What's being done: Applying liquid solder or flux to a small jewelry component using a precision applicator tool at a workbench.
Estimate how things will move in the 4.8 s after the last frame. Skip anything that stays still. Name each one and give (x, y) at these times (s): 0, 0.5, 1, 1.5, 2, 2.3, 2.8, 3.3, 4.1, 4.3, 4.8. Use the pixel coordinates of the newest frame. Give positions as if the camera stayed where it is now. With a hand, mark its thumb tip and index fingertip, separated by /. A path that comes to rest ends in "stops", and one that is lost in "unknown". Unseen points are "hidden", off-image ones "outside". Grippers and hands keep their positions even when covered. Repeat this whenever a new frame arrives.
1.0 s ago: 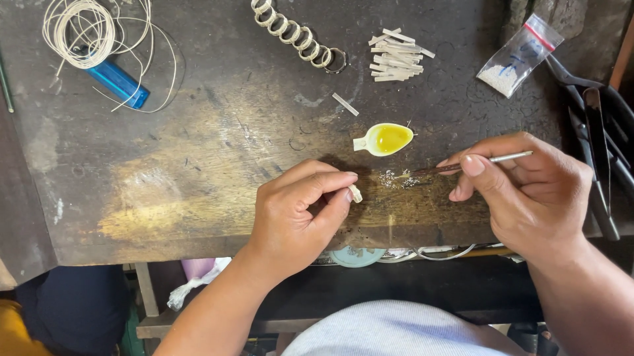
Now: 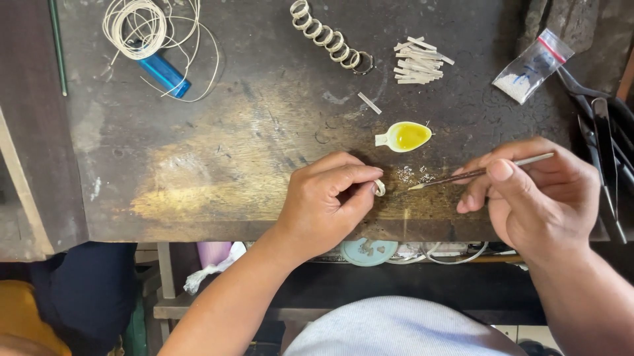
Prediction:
thin brown applicator brush: (480, 172) (449, 181) (450, 181) (452, 180) (451, 180) (451, 180) (452, 180) (449, 182) (463, 179) (482, 169) (474, 164)
right hand: (494, 166)/(488, 166) (460, 183)/(454, 174) (460, 183)/(454, 174) (463, 183)/(458, 176) (464, 181)/(458, 176) (462, 180)/(456, 175) (463, 182)/(460, 176) (459, 182)/(455, 177) (474, 178)/(468, 175) (488, 162)/(485, 166) (475, 154)/(474, 159)

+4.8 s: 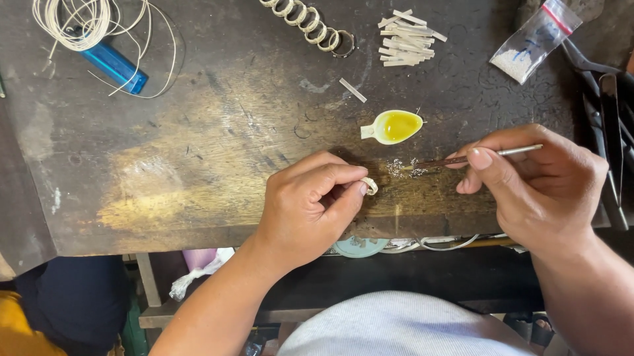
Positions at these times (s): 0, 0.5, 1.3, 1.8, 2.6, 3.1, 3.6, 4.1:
thin brown applicator brush: (470, 158) (473, 168) (450, 172) (450, 173) (450, 176) (450, 177) (463, 174) (509, 140)
right hand: (471, 147)/(469, 152) (484, 159)/(477, 162) (461, 167)/(455, 168) (461, 168)/(455, 169) (461, 176)/(454, 169) (459, 179)/(453, 170) (477, 173)/(469, 168) (529, 132)/(514, 137)

